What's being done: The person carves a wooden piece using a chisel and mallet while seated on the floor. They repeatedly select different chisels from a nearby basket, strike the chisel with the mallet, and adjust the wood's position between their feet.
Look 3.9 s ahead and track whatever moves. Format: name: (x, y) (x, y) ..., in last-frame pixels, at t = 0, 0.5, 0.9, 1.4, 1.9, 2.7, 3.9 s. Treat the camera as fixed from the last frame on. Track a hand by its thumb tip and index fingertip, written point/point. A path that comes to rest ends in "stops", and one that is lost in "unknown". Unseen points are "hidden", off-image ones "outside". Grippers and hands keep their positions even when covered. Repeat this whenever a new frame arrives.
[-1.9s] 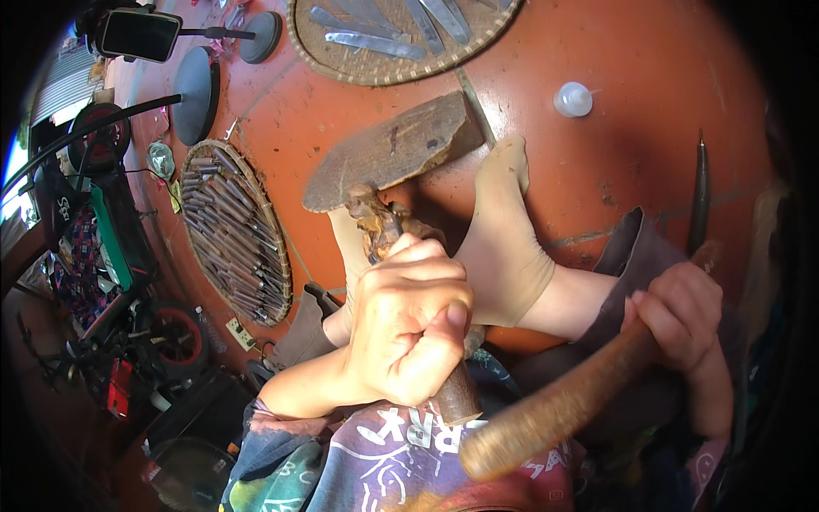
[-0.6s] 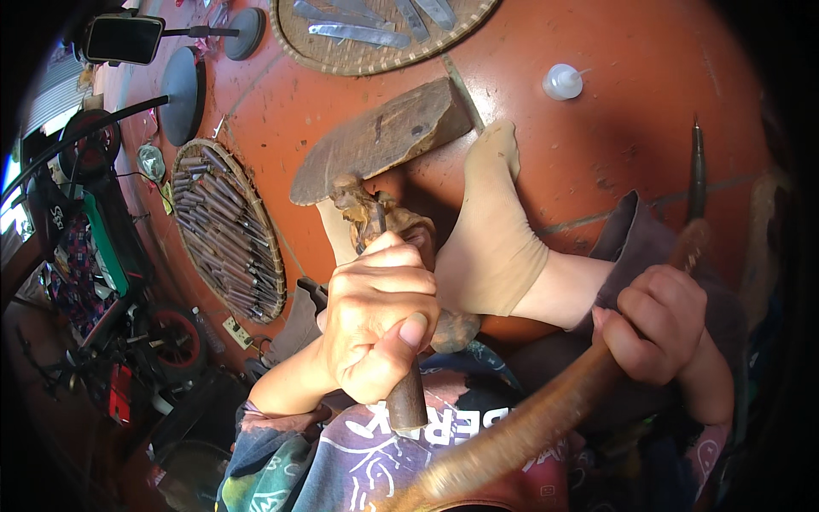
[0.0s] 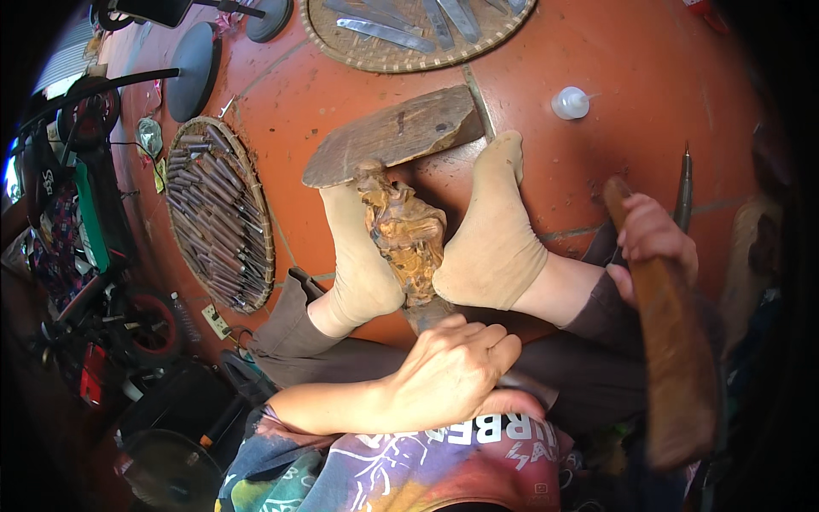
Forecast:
long wooden mallet: (665, 320) (680, 257) (672, 257) (674, 245) (673, 253) (673, 268) (685, 209)
wooden-handled gouge chisel: (522, 384) (430, 329) (235, 296) (243, 279) (242, 275) (236, 279) hidden
left hand: (531, 404)/(495, 364) (418, 346)/(411, 326) (203, 271)/(215, 274) (217, 271)/(228, 271) (215, 271)/(225, 269) (213, 277)/(223, 276) (216, 281)/(217, 285)
right hand: (609, 265)/(633, 257) (621, 244)/(641, 221) (618, 239)/(631, 222) (627, 241)/(641, 213) (622, 236)/(637, 216) (617, 239)/(625, 225) (644, 195)/(651, 179)

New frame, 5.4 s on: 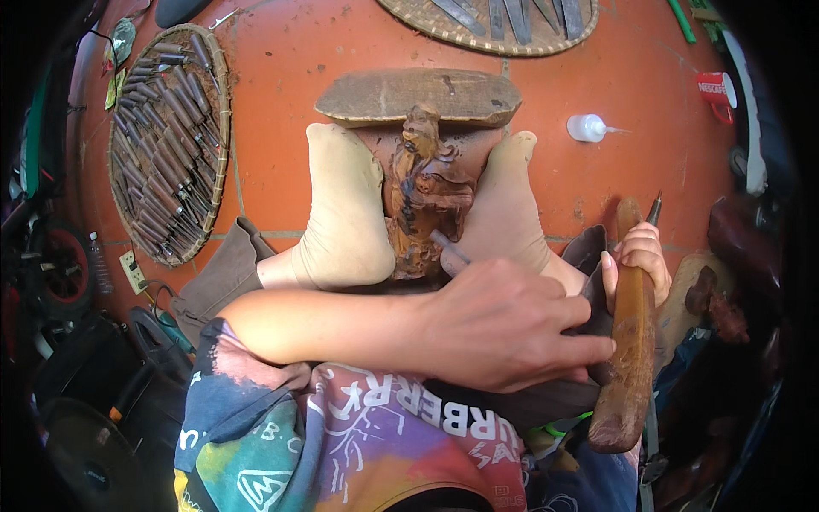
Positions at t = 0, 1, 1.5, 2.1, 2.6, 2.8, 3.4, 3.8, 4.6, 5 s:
long wooden mallet: (632, 326) (634, 311) (648, 320) (635, 338) (652, 344) (658, 343) (640, 346) (619, 349) (622, 384) (719, 244)
wooden-handled narrow chisel: (456, 255) (596, 291) (574, 327) (580, 342) (598, 312) (598, 314) (560, 349) (539, 357) (538, 357) (632, 196)
left hand: (562, 364)/(597, 335) (585, 307)/(587, 276) (567, 345)/(572, 303) (561, 360)/(546, 313) (585, 333)/(570, 287) (582, 332)/(564, 292) (544, 369)/(545, 322) (524, 372)/(534, 333) (522, 369)/(528, 327) (632, 225)/(611, 189)
right hand: (608, 251)/(625, 260) (597, 243)/(617, 248) (619, 245)/(633, 254) (599, 271)/(618, 275) (606, 265)/(625, 264) (609, 263)/(625, 262) (620, 257)/(636, 271) (628, 262)/(638, 281) (617, 303)/(634, 319) (658, 298)/(680, 265)

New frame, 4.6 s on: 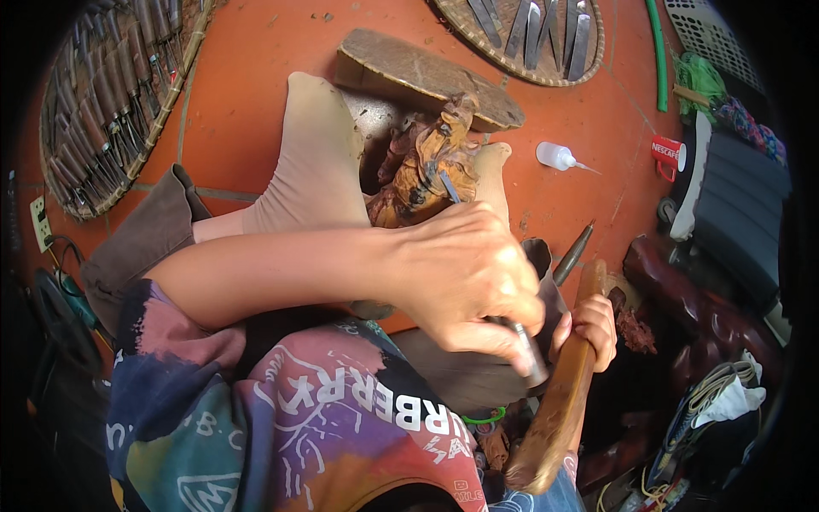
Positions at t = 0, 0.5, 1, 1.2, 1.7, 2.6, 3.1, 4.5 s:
long wooden mallet: (568, 378) (656, 279) (676, 286) (662, 343) (568, 396) (549, 382) (538, 391) (584, 335)
wooden-handled narrow chisel: (525, 351) (624, 234) (623, 322) (600, 356) (504, 374) (489, 369) (439, 368) (417, 320)
left hand: (510, 362)/(515, 324) (620, 255)/(607, 224) (596, 323)/(614, 293) (583, 373)/(568, 326) (525, 346)/(490, 316) (514, 337)/(464, 302) (471, 328)/(428, 297) (405, 332)/(399, 306)
right hand: (565, 311)/(579, 325) (597, 311)/(620, 288) (600, 312)/(625, 293) (582, 317)/(610, 312) (533, 333)/(566, 332) (558, 311)/(575, 327) (561, 317)/(573, 338) (527, 317)/(572, 302)

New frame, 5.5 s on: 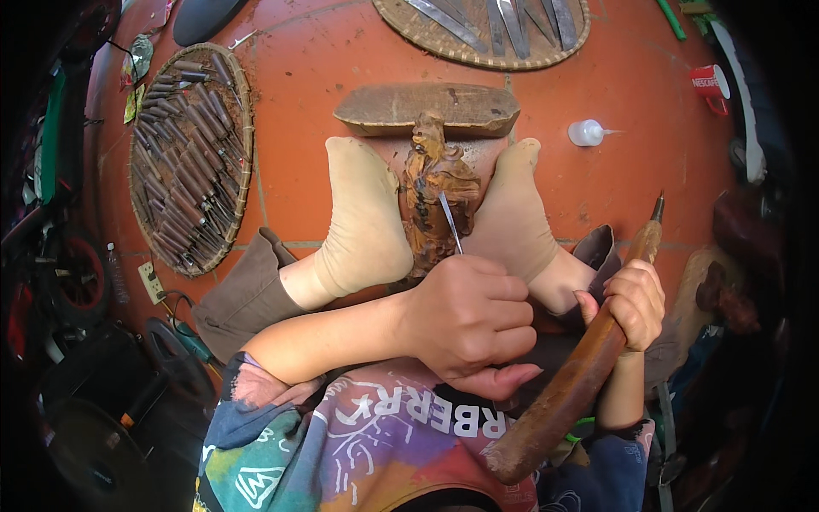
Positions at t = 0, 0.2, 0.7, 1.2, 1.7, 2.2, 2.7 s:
long wooden mallet: (586, 365) (587, 369) (583, 370) (557, 383) (527, 414) (511, 440) (464, 452)
wooden-handled narrow chisel: (458, 250) (459, 234) (455, 227) (439, 223) (426, 217) (364, 349) (345, 332)
left hand: (529, 367)/(494, 340) (532, 345)/(499, 321) (532, 346)/(484, 320) (482, 352)/(437, 316) (441, 350)/(406, 312) (414, 315)/(386, 298) (397, 298)/(366, 276)
right hand: (573, 287)/(610, 303) (572, 288)/(612, 299) (573, 286)/(610, 300) (586, 294)/(608, 320) (551, 334)/(587, 358) (565, 402)/(571, 403) (548, 440)/(484, 427)

